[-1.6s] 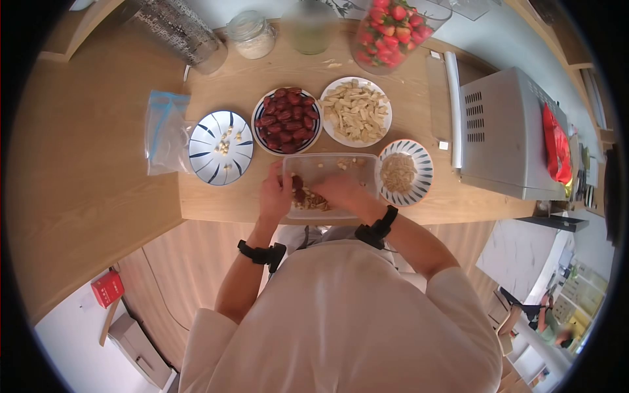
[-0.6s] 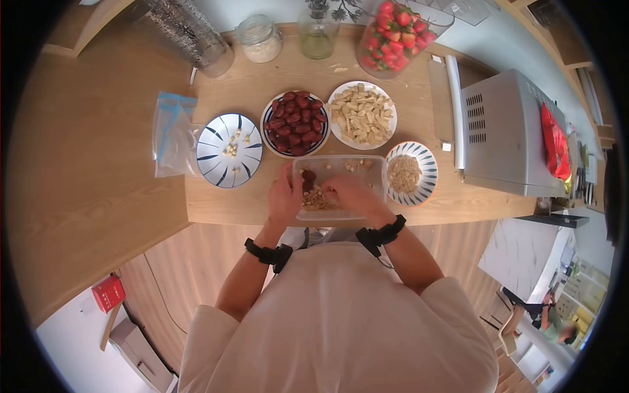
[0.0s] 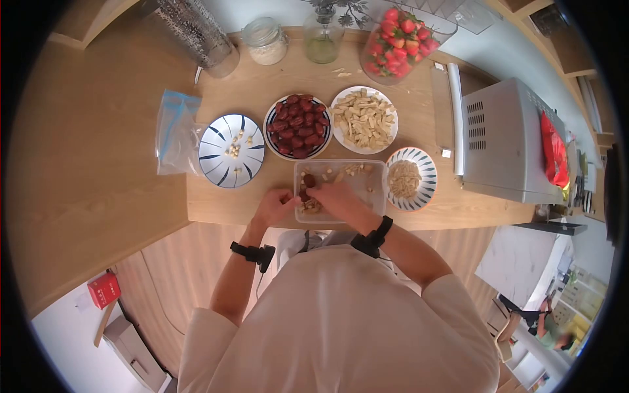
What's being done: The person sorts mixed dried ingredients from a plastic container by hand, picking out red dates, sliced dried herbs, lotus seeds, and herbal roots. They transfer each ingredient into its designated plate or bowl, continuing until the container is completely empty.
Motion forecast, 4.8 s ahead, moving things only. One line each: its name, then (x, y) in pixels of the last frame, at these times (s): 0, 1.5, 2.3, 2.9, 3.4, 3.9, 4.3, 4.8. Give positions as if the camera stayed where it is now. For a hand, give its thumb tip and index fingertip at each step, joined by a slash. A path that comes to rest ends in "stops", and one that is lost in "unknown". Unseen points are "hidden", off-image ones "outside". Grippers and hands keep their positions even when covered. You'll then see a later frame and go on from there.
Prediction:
left hand: (299, 199)/(291, 205) (289, 175)/(289, 196) (290, 175)/(289, 196) (290, 176)/(289, 196) (290, 178)/(293, 195) (292, 182)/(295, 195) stops
right hand: (320, 200)/(313, 197) (356, 185)/(354, 185) (411, 174)/(408, 175) (415, 171)/(411, 169) (412, 176)/(411, 168) (342, 185)/(337, 175) (336, 182)/(337, 181) (380, 124)/(383, 120)

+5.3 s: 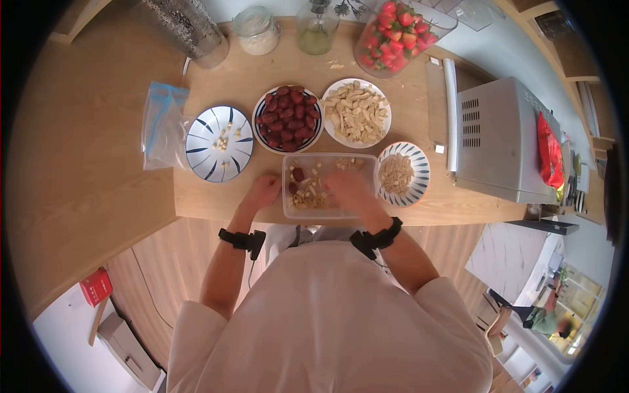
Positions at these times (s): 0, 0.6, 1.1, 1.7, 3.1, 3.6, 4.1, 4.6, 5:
right hand: (332, 187)/(330, 186) (313, 196)/(319, 189) (316, 186)/(315, 185) (301, 185)/(306, 171) (313, 189)/(314, 182) (339, 180)/(336, 171) (332, 184)/(327, 178) (331, 187)/(335, 181) (337, 189)/(336, 185)

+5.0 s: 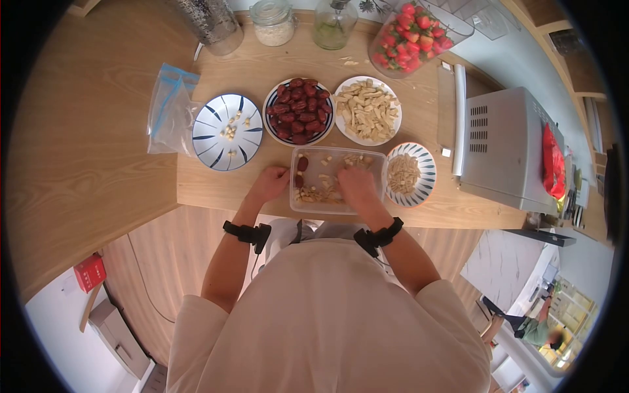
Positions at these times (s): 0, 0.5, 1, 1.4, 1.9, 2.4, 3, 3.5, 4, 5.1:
dried red date: (299, 181) (299, 181) (299, 181) (299, 181) (299, 181) (299, 181) (299, 181) (299, 181) (299, 181) (322, 181)
left hand: (293, 170)/(292, 182) (292, 170)/(291, 181) (292, 170)/(290, 181) (292, 171)/(290, 182) (293, 171)/(292, 182) (290, 172)/(290, 182) (293, 171)/(293, 182) (294, 172)/(294, 182) (291, 170)/(291, 180) (307, 188)/(308, 186)
right hand: (343, 185)/(343, 181) (327, 186)/(331, 173) (326, 184)/(330, 174) (326, 181)/(329, 176) (339, 162)/(337, 160) (378, 100)/(378, 93) (349, 174)/(347, 162) (345, 174)/(345, 164) (345, 176)/(345, 167) (352, 223)/(350, 200)

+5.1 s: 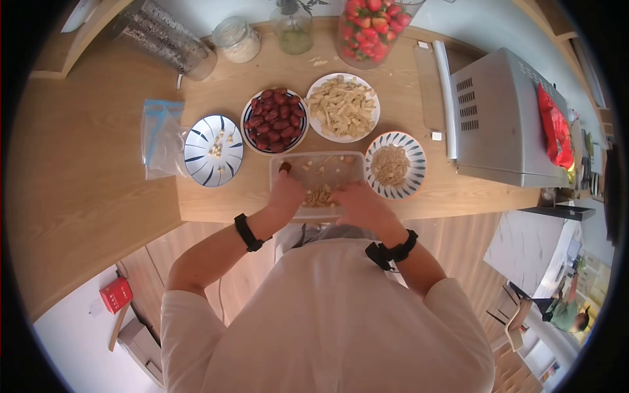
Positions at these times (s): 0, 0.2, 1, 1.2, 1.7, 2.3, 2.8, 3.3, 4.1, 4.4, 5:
clear rectangular plastic container: (317, 187) (317, 186) (318, 186) (317, 186) (317, 186) (317, 186) (318, 187) (316, 186) (315, 186) (304, 184) (281, 186)
dried red date: (306, 185) (310, 184) (312, 179) (312, 179) (312, 179) (317, 166) stops
left hand: (293, 193)/(295, 191) (301, 188)/(301, 190) (289, 196)/(294, 193) (295, 201)/(303, 201) (290, 207)/(292, 203) (303, 193)/(319, 182) (314, 206)/(326, 203) (311, 211)/(318, 209) (305, 188)/(316, 184) (287, 189)/(298, 183) (223, 161)/(225, 153)
right hand: (338, 223)/(334, 199) (340, 223)/(334, 201) (337, 222)/(334, 201) (337, 221)/(334, 201) (337, 220)/(334, 201) (338, 222)/(334, 198) (336, 223)/(334, 193) (334, 222)/(335, 194) (324, 210)/(330, 193) (316, 198)/(322, 188) (291, 196)/(299, 193)

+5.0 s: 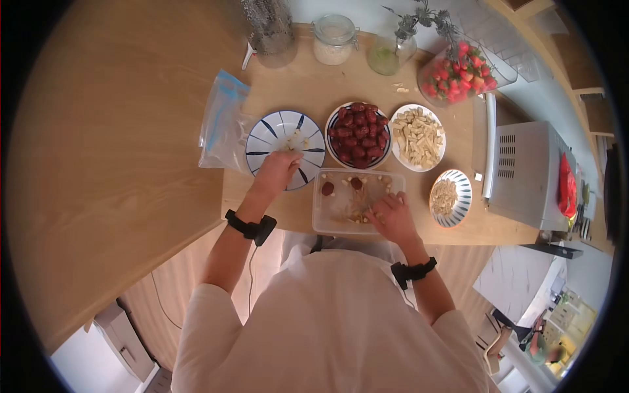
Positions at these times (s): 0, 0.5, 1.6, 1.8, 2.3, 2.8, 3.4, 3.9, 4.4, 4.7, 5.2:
clear rectangular plastic container: (359, 202) (360, 203) (376, 202) stops
dried red date: (327, 188) hidden (325, 151) (323, 154) hidden hidden hidden hidden hidden hidden hidden
dried red date: (356, 183) (356, 183) (356, 183) (356, 183) hidden hidden (344, 130) hidden hidden hidden hidden
left hand: (298, 164)/(301, 156) (332, 191)/(338, 183) (365, 162)/(366, 146) (354, 160)/(353, 146) (374, 197)/(377, 192) (368, 200)/(371, 192) (373, 142)/(365, 124) (371, 176)/(371, 166) (364, 201)/(368, 194) (363, 205)/(367, 197) (341, 191)/(341, 185)
right hand: (369, 214)/(378, 212) (371, 210)/(379, 211) (388, 211)/(393, 212) stops

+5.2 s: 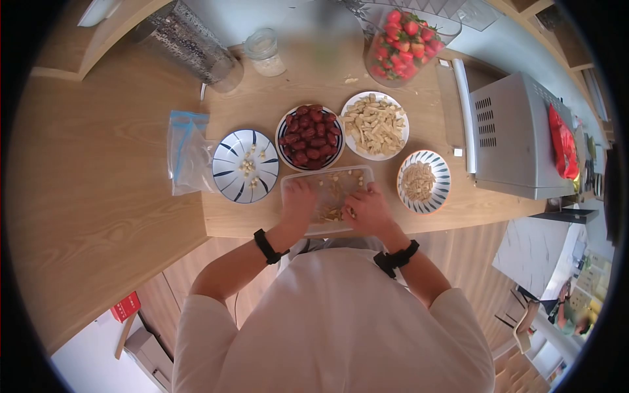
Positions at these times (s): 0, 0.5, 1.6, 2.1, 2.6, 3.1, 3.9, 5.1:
left hand: (304, 194)/(303, 189) (306, 209)/(306, 209) (326, 201)/(334, 190) (325, 200)/(324, 196) (322, 204)/(321, 202) (321, 210)/(324, 208) (249, 180)/(246, 172) (337, 224)/(338, 219)
right hand: (347, 208)/(352, 209) (347, 207)/(352, 208) (346, 208)/(351, 209) (345, 208)/(350, 209) (346, 208)/(350, 208) (345, 210)/(347, 208) (347, 209)/(350, 208) (350, 207)/(345, 196)

